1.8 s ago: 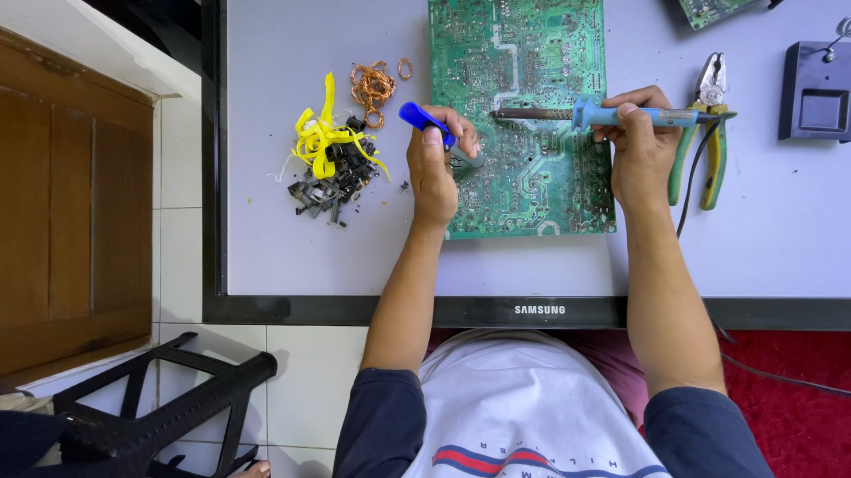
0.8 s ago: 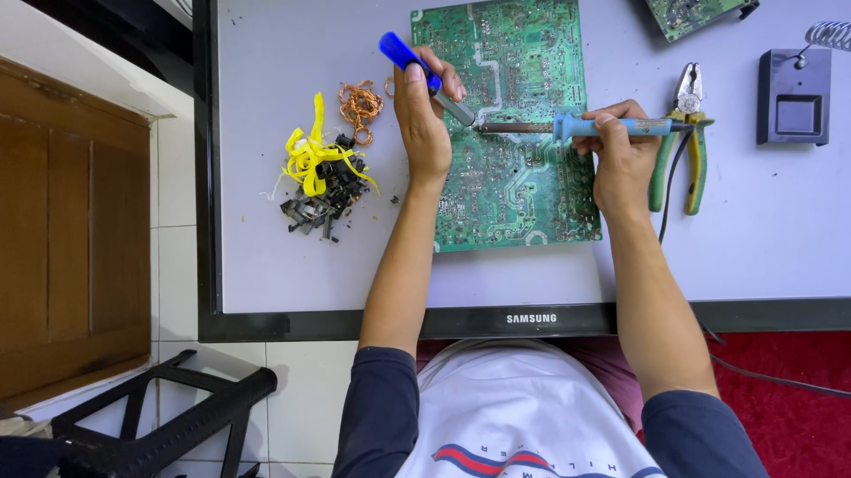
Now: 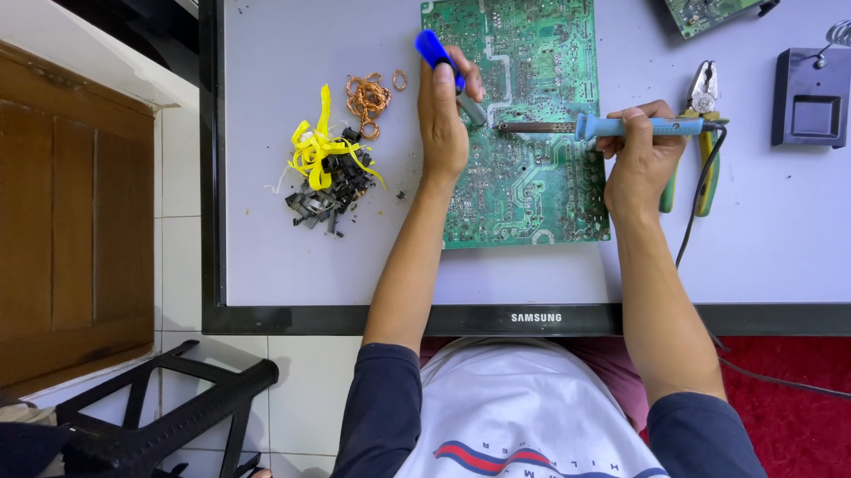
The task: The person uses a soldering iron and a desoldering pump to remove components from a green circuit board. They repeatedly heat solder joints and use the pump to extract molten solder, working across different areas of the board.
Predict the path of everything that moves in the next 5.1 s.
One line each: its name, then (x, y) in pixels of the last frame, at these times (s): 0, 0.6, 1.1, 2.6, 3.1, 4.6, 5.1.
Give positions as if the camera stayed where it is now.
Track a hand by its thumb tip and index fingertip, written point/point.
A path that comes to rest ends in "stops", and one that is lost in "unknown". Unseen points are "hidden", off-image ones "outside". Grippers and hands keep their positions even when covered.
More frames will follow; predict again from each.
light blue soldering iron: (605, 127) (604, 124) (584, 128) (572, 144) stops
blue and grey desoldering pump: (455, 81) (441, 82) (439, 103) (415, 107) stops
left hand: (443, 71)/(470, 72) (461, 72)/(464, 70) (423, 81)/(454, 120) (404, 97)/(429, 101) stops
right hand: (632, 113)/(625, 126) (629, 110)/(620, 119) (610, 112)/(600, 124) (571, 137)/(581, 142) (576, 134)/(586, 140) (585, 129)/(596, 143) (583, 127)/(592, 142)

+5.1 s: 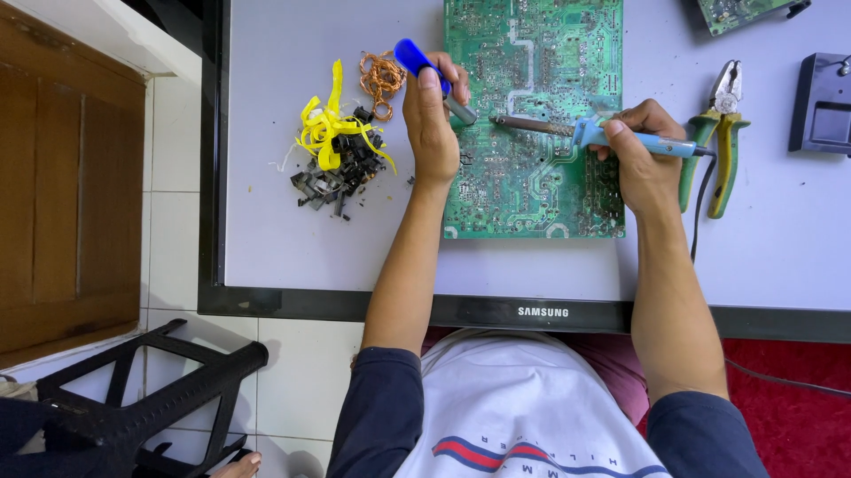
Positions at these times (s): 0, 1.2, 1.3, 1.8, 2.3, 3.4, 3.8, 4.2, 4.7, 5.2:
right hand: (608, 120)/(616, 136) (617, 116)/(622, 132) (616, 115)/(624, 132) (617, 117)/(626, 133) (622, 117)/(627, 130) (619, 116)/(626, 132) (615, 118)/(621, 133) (624, 121)/(635, 133) (627, 121)/(637, 133) (612, 137)/(628, 145)

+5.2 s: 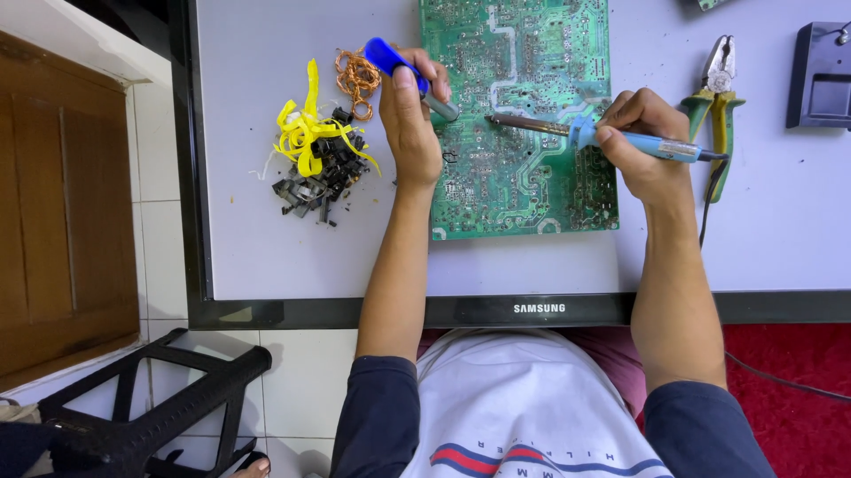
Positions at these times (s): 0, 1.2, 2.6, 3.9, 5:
light blue soldering iron: (598, 137) (576, 68) (639, 123) (630, 142) (635, 101)
blue and grey desoldering pump: (418, 84) (429, 80) (432, 83) (457, 80) (483, 72)
left hand: (405, 75)/(435, 78) (411, 67)/(439, 71) (433, 73)/(448, 79) (457, 82)/(483, 91) (505, 66)/(498, 47)
right hand: (599, 128)/(616, 134) (572, 55)/(596, 64) (657, 102)/(664, 117) (629, 137)/(647, 139) (638, 74)/(653, 101)

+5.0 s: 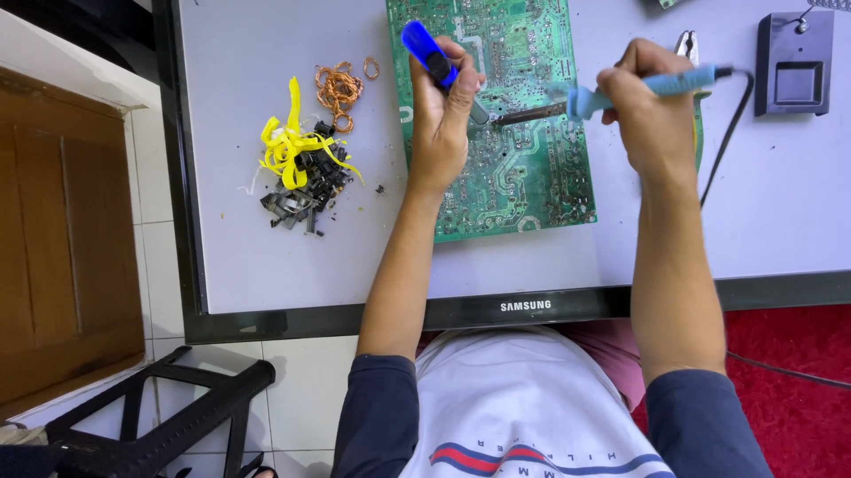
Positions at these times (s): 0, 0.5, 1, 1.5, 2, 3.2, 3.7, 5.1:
light blue soldering iron: (601, 98) (625, 133) (642, 119) (637, 120) (626, 128) (629, 124) (626, 124) (646, 136)
blue and grey desoldering pump: (449, 78) (463, 77) (433, 89) (434, 119) (442, 90) (418, 96) (419, 96) (480, 98)
left hand: (469, 72)/(462, 54) (489, 76)/(484, 64) (457, 86)/(458, 77) (428, 109)/(453, 141) (447, 93)/(477, 87) (413, 87)/(443, 87) (414, 87)/(444, 87) (479, 87)/(505, 85)
right hand: (602, 72)/(617, 97) (630, 113)/(648, 131) (670, 82)/(673, 113) (674, 79)/(653, 112) (655, 86)/(644, 114) (656, 88)/(654, 108) (653, 90)/(655, 109) (669, 102)/(669, 127)

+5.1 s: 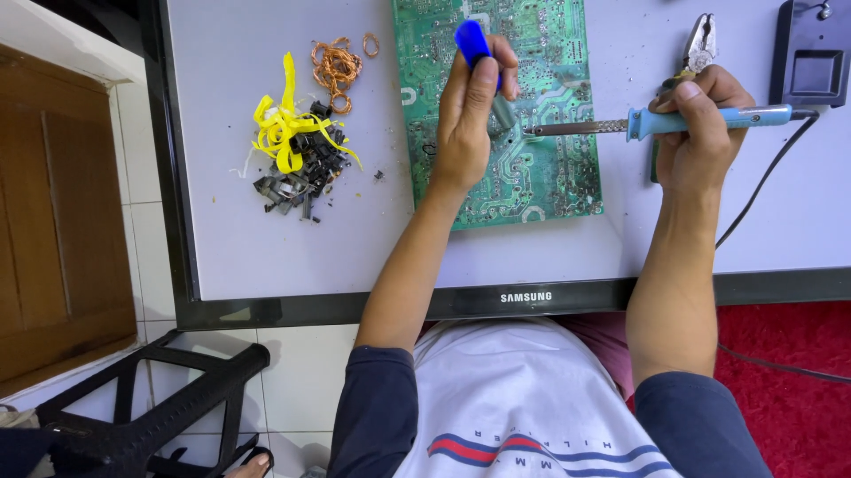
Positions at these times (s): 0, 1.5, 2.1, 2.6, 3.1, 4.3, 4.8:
light blue soldering iron: (657, 122) (659, 112) (638, 119) (637, 131) (637, 138) (651, 121) (643, 120)
blue and grey desoldering pump: (488, 77) (464, 72) (458, 99) (477, 73) (453, 74) (470, 76) (453, 87)
left hand: (487, 66)/(515, 64) (493, 69)/(492, 60) (449, 82)/(479, 126) (480, 76)/(506, 89) (449, 64)/(481, 66) (492, 79)/(500, 70) (466, 83)/(486, 95)
right hand: (683, 87)/(681, 114) (700, 66)/(686, 100) (659, 84)/(659, 109) (652, 109)/(660, 126) (639, 141)/(645, 134) (680, 87)/(664, 108) (669, 84)/(656, 108)

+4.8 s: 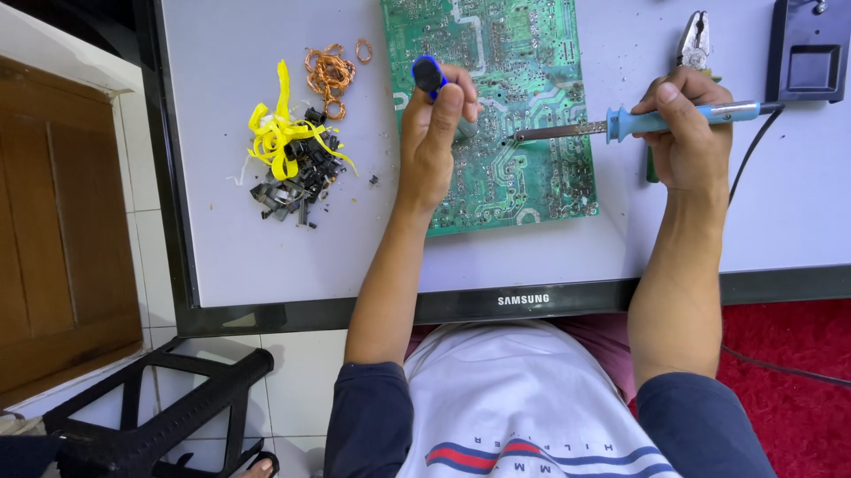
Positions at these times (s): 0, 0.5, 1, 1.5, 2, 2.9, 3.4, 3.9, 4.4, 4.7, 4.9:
light blue soldering iron: (637, 122) (632, 118) (633, 111) (621, 119) (620, 123) (618, 136) (642, 126) (622, 124) (627, 116) (634, 114) (634, 114)
blue and grey desoldering pump: (441, 96) (430, 109) (430, 107) (431, 107) (430, 108) (430, 106) (448, 104) (454, 111) (435, 110) (458, 105) (465, 100)
left hand: (453, 91)/(475, 103) (447, 103)/(456, 105) (456, 103)/(453, 93) (455, 103)/(452, 95) (453, 106)/(450, 97) (453, 102)/(450, 93) (472, 102)/(470, 93) (465, 109)/(486, 121) (431, 102)/(450, 98) (459, 98)/(481, 96) (467, 95)/(489, 95)
right hand: (662, 86)/(650, 110) (658, 80)/(646, 105) (662, 74)/(645, 102) (645, 81)/(634, 108) (636, 96)/(640, 117) (619, 132)/(627, 136) (658, 100)/(664, 119) (636, 96)/(643, 119) (649, 83)/(650, 107) (659, 82)/(660, 106) (659, 82)/(658, 105)

